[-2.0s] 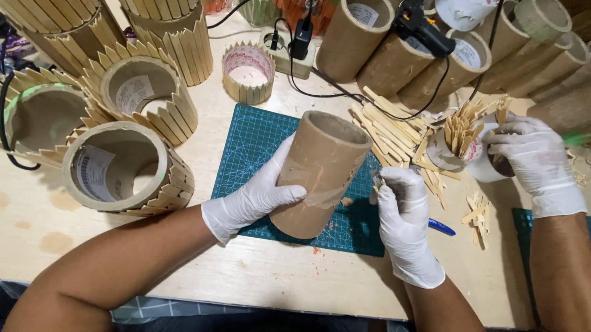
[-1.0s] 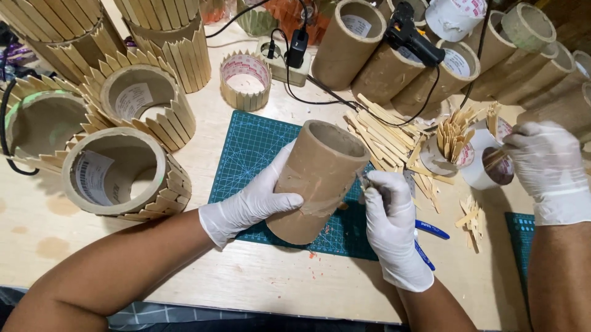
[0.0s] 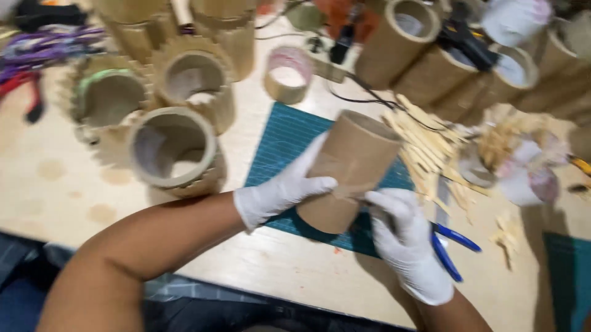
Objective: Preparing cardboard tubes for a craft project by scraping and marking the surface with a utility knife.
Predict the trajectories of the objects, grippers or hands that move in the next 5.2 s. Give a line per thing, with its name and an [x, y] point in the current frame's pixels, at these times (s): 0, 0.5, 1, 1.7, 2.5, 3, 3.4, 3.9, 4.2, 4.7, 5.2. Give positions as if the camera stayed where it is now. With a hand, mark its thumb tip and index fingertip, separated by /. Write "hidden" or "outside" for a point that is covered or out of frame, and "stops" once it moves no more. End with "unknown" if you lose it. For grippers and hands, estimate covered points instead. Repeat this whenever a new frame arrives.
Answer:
plain brown cardboard tube: [347, 173] [350, 176] [349, 174] [349, 172] [351, 177] [348, 174] [351, 177] [363, 176] [360, 178] [349, 165] [348, 164]
small utility knife: [371, 203] [388, 199] [391, 199] [373, 202] [396, 195] [376, 211] [400, 192] [402, 187] [406, 192] [361, 210] [359, 211]
left hand: [352, 185]/[343, 124] [346, 198]/[348, 132] [345, 191]/[346, 129] [345, 184]/[342, 127] [348, 198]/[347, 132] [343, 187]/[343, 131] [346, 201]/[348, 131] [348, 210]/[344, 125] [342, 230]/[349, 129] [344, 196]/[337, 116] [343, 195]/[331, 114]
right hand: [371, 206]/[369, 194] [390, 198]/[385, 189] [393, 199]/[387, 187] [389, 208]/[379, 194] [402, 194]/[396, 186] [378, 214]/[369, 202] [405, 197]/[402, 181] [412, 192]/[412, 185] [413, 191]/[413, 183] [367, 213]/[358, 202] [364, 211]/[359, 202]

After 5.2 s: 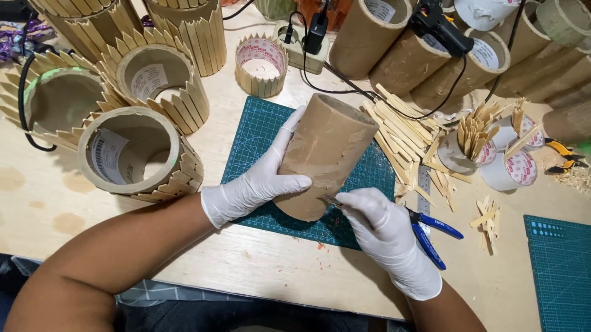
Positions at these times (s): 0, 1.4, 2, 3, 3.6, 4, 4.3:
small utility knife: [340, 205] [325, 213] [325, 219] stops
left hand: [320, 189]/[307, 106] [304, 168]/[302, 107] [307, 174]/[305, 108] [304, 167]/[301, 108] stops
right hand: [346, 204]/[339, 195] [337, 219]/[330, 209] [339, 226]/[329, 215] [341, 225]/[331, 216] [341, 226]/[332, 219] [344, 226]/[335, 219] [342, 224]/[331, 216]

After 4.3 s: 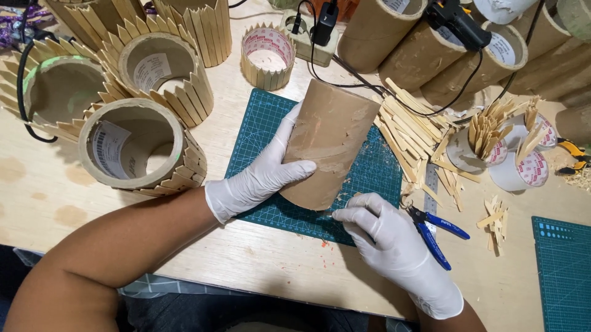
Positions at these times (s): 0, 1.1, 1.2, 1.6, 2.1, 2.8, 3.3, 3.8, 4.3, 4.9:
plain brown cardboard tube: [329, 144] [329, 146] [330, 146] [334, 152] [334, 156] [339, 162] [341, 163] [340, 163] [343, 163] [338, 160]
small utility knife: [334, 218] [346, 207] [352, 197] [343, 192] [343, 196] [368, 188] [360, 191] [360, 193] [360, 195] [364, 190]
left hand: [311, 163]/[308, 102] [311, 166]/[308, 102] [312, 167]/[310, 102] [329, 183]/[318, 99] [328, 199]/[315, 102] [332, 207]/[324, 109] [333, 209]/[326, 109] [332, 209]/[327, 111] [335, 210]/[327, 112] [334, 205]/[323, 108]
right hand: [346, 223]/[336, 214] [359, 215]/[350, 207] [362, 206]/[357, 201] [354, 196]/[348, 186] [358, 196]/[341, 187] [380, 190]/[371, 177] [371, 195]/[368, 181] [367, 193]/[360, 178] [370, 194]/[360, 177] [373, 198]/[361, 186]

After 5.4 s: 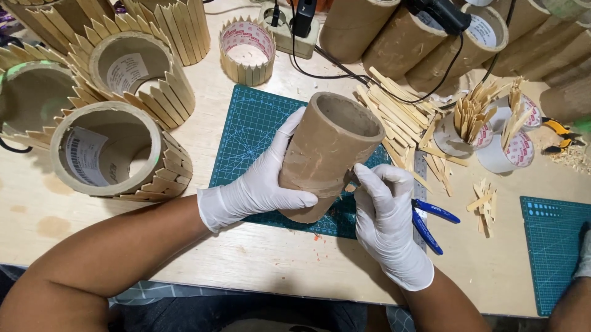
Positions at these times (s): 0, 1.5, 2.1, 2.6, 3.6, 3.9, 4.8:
plain brown cardboard tube: [329, 157] [313, 140] [322, 149] [321, 149] [315, 157] [324, 167] [325, 168]
small utility knife: [355, 177] [330, 197] [365, 203] [374, 189] [356, 194] [349, 211] [345, 215]
left hand: [323, 205]/[310, 105] [316, 171]/[296, 94] [319, 189]/[304, 98] [313, 185]/[299, 95] [302, 176]/[301, 104] [318, 206]/[308, 107] [317, 206]/[306, 106]
right hand: [367, 181]/[360, 163] [336, 190]/[327, 186] [333, 193]/[344, 180] [370, 183]/[365, 177] [357, 199]/[349, 185] [343, 216]/[348, 202] [337, 220]/[348, 207]

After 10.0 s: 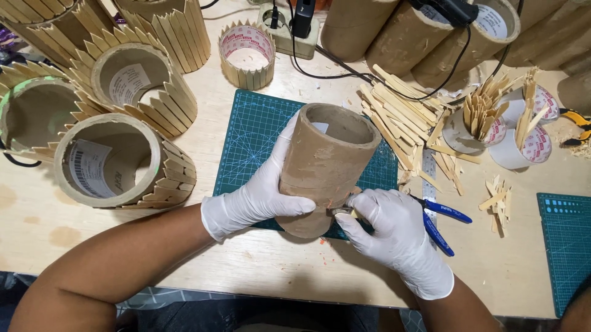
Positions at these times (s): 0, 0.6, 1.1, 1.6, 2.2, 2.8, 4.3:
small utility knife: [350, 213] [352, 214] [351, 213] [352, 213] [352, 213] [351, 211] [362, 201]
right hand: [338, 214]/[351, 210] [340, 213]/[354, 213] [338, 212]/[353, 212] [337, 213]/[351, 213] [339, 214]/[353, 213] [336, 208]/[351, 208] [349, 200]/[361, 199]

